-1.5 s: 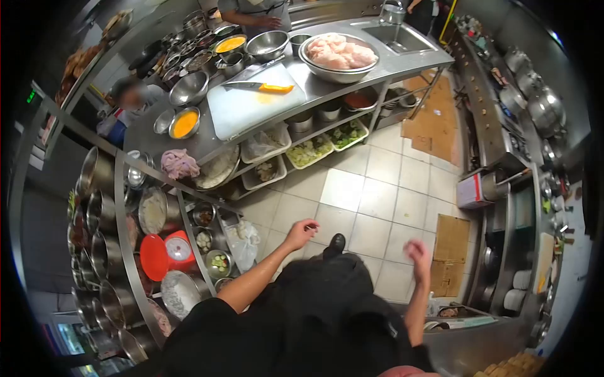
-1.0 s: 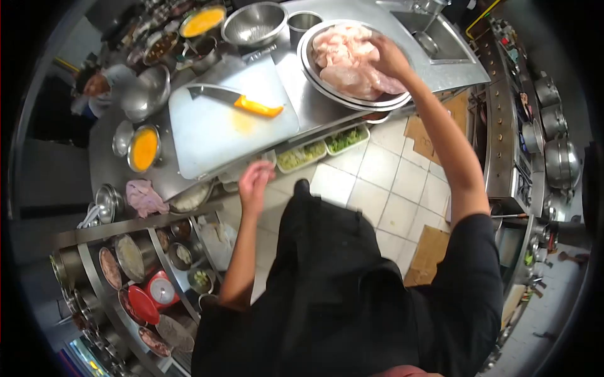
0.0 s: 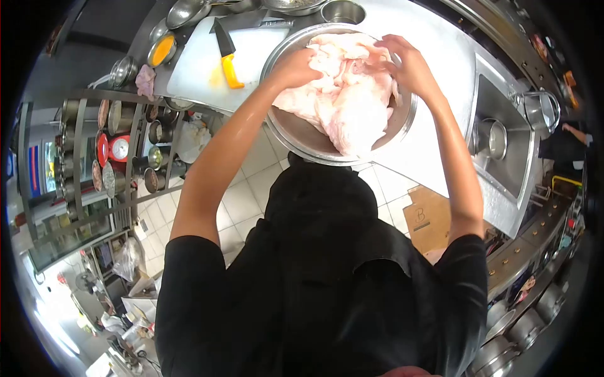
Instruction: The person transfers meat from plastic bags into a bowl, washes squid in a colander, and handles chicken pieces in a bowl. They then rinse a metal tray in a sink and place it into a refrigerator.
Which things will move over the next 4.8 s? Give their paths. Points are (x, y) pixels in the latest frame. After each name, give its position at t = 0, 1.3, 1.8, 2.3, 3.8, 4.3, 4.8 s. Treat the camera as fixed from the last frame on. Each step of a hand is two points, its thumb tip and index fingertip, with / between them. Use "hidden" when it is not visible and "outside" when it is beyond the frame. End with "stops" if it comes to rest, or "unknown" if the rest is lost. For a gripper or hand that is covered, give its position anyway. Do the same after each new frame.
raw chicken pieces: (342, 90) (317, 97) (282, 102) (263, 89) hidden hidden hidden
left hand: (320, 71)/(316, 54) (243, 236)/(242, 229) (237, 264)/(239, 261) (191, 258)/(191, 254) (113, 285)/(113, 285) (110, 299)/(110, 299) (126, 302)/(125, 301)
right hand: (383, 59)/(379, 41) (360, 87)/(357, 79) (266, 107)/(272, 77) (253, 73)/(262, 54) (95, 265)/(95, 265) (89, 272)/(88, 269) (84, 267)/(83, 266)

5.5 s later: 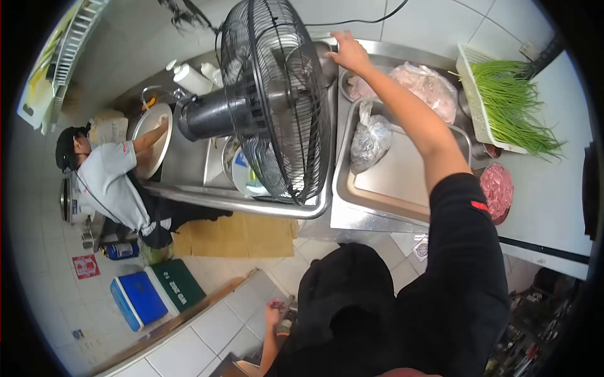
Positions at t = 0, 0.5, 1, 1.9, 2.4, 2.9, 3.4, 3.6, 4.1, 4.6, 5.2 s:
small steel pot: (321, 62) (332, 55) (430, 74) (431, 81) stops
knotted clear plastic bag: (370, 140) (370, 140) (370, 140) (376, 142) (408, 161) (407, 162) (413, 152) (403, 144) (384, 140) (384, 140) (403, 149)
clear plastic squid bag with blue print: (370, 143) (370, 143) (370, 143) (374, 143) (409, 164) (409, 166) (414, 156) (404, 147) (386, 143) (387, 143) (409, 155)
left hand: (281, 299)/(280, 295) (292, 312)/(292, 308) (322, 252)/(326, 244) (363, 194)/(370, 183) (402, 156)/(403, 136) (392, 145)/(395, 138) (395, 132)/(399, 126) (390, 128)/(392, 121) (364, 127)/(364, 121) (370, 121)/(367, 112) (376, 128)/(375, 118)
right hand: (329, 48)/(336, 33) (348, 38)/(353, 37) (447, 88)/(452, 85) (388, 156)/(388, 132) (404, 151)/(407, 150) (408, 150)/(409, 145) (427, 141)/(428, 132) (412, 154)/(405, 136) (396, 146)/(395, 137) (383, 140)/(374, 126) (419, 166)/(425, 165)

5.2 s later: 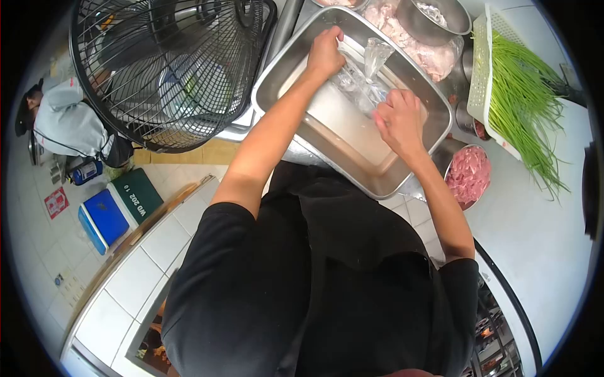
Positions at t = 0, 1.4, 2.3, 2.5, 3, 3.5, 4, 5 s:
knotted clear plastic bag: (366, 85) (350, 94) (329, 83) (332, 83) (331, 83) (348, 85) (344, 96) (365, 99)
clear plastic squid bag with blue print: (372, 94) (344, 101) (326, 84) (328, 85) (328, 87) (345, 86) (343, 96) (354, 87)
left hand: (338, 51)/(339, 39) (328, 77)/(328, 78) (337, 91)/(325, 104) (340, 97)/(328, 103) (333, 95)/(324, 93) (339, 121)/(326, 124) (319, 96)/(318, 84) (342, 87)/(342, 71)
right hand: (377, 114)/(386, 115) (331, 91)/(331, 80) (342, 62)/(345, 68) (342, 58)/(349, 62) (345, 57)/(355, 62) (367, 51)/(371, 58) (374, 69)/(380, 47) (355, 101)/(354, 64)

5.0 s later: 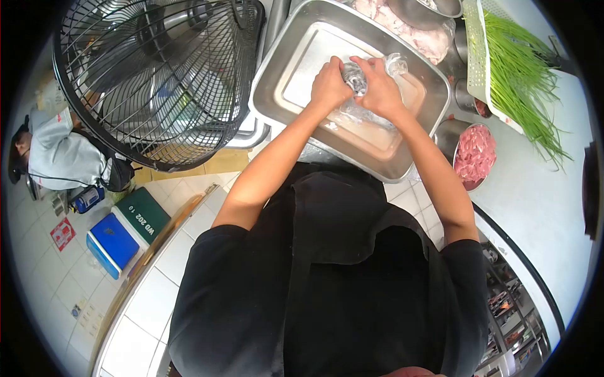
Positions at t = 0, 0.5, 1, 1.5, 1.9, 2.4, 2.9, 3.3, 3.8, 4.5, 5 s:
knotted clear plastic bag: (366, 90) (359, 85) (379, 94) (428, 40) (409, 71) (378, 65) (368, 76) (380, 100) stops
clear plastic squid bag with blue print: (357, 80) (358, 85) (385, 84) (450, 21) (424, 55) (420, 55) (441, 59) (439, 35) outside outside outside
left hand: (344, 81)/(341, 65) (334, 67)/(333, 56) (365, 65)/(369, 60) (399, 3)/outside (385, 49)/(403, 28) (360, 58)/(374, 34) (342, 72)/(356, 47) (409, 34)/(402, 5) outside outside outside
right hand: (359, 93)/(354, 57) (361, 93)/(353, 52) (389, 94)/(418, 44) (459, 36)/outside (431, 59)/(436, 33) (445, 37)/(450, 22) (491, 53)/(470, 32) (485, 20)/outside outside outside outside

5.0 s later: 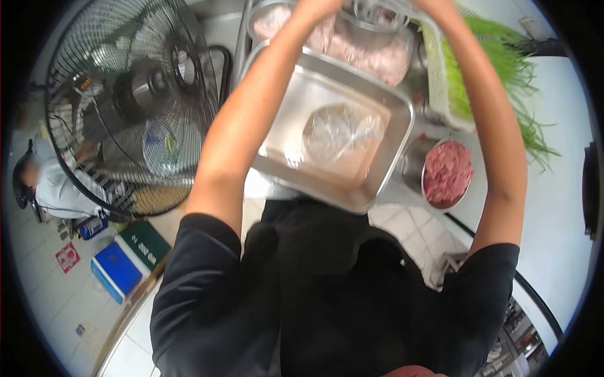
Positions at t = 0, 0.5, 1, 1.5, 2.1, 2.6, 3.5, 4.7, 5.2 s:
knotted clear plastic bag: (340, 134) (337, 130) (323, 108) (321, 111) (309, 116) (278, 115) (287, 125) (253, 187) hidden
clear plastic squid bag with blue print: (376, 9) (261, 120) (261, 120) (261, 120) (261, 120) (261, 120) (262, 132) (245, 204) hidden
left hand: outside (289, 121)/(280, 95) (300, 125)/(309, 113) (297, 132)/(305, 107) (285, 124)/(285, 101) (258, 110)/(257, 90) (249, 202)/(256, 199) (268, 208)/(267, 203) (269, 238)/(268, 229)
right hand: outside (351, 147)/(350, 138) (327, 126)/(327, 127) (337, 115)/(336, 109) (286, 18)/(284, 10) outside (297, 122)/(288, 109) (245, 182)/(242, 177) (276, 214)/(274, 209)

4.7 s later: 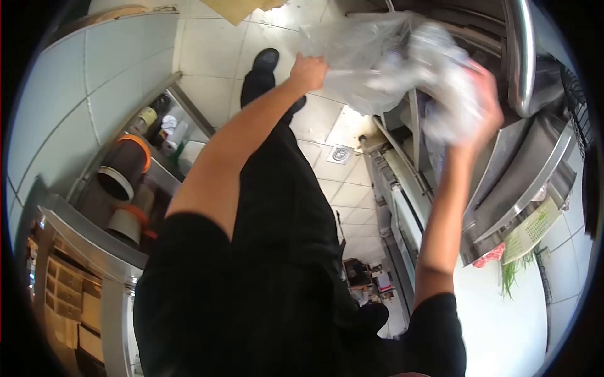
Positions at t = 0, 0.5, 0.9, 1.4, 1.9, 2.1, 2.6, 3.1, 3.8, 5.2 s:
rectangular metal tray: (514, 184) (514, 184) (516, 166) (403, 246) (330, 310) (316, 313) (275, 332) (261, 334) (241, 334) (241, 323)
large translucent trash bag: (359, 58) (356, 74) (356, 74) hidden hidden hidden hidden hidden hidden hidden
left hand: (316, 76)/(320, 71) (334, 140)/(349, 128) (347, 86)/(390, 66) (492, 239)/(468, 232) (362, 306)/(360, 300) (343, 309)/(341, 306) (300, 329)/(297, 327) (275, 333)/(273, 330) (249, 333)/(247, 331) (241, 326)/(241, 325)
right hand: (476, 90)/(474, 77) (445, 163)/(443, 150) (466, 222)/(464, 221) (331, 276)/(340, 275) (286, 326)/(289, 325) (277, 326)/(279, 324) (248, 341)/(247, 341) (239, 338)/(238, 338) (233, 333)/(233, 332) (249, 321)/(250, 320)

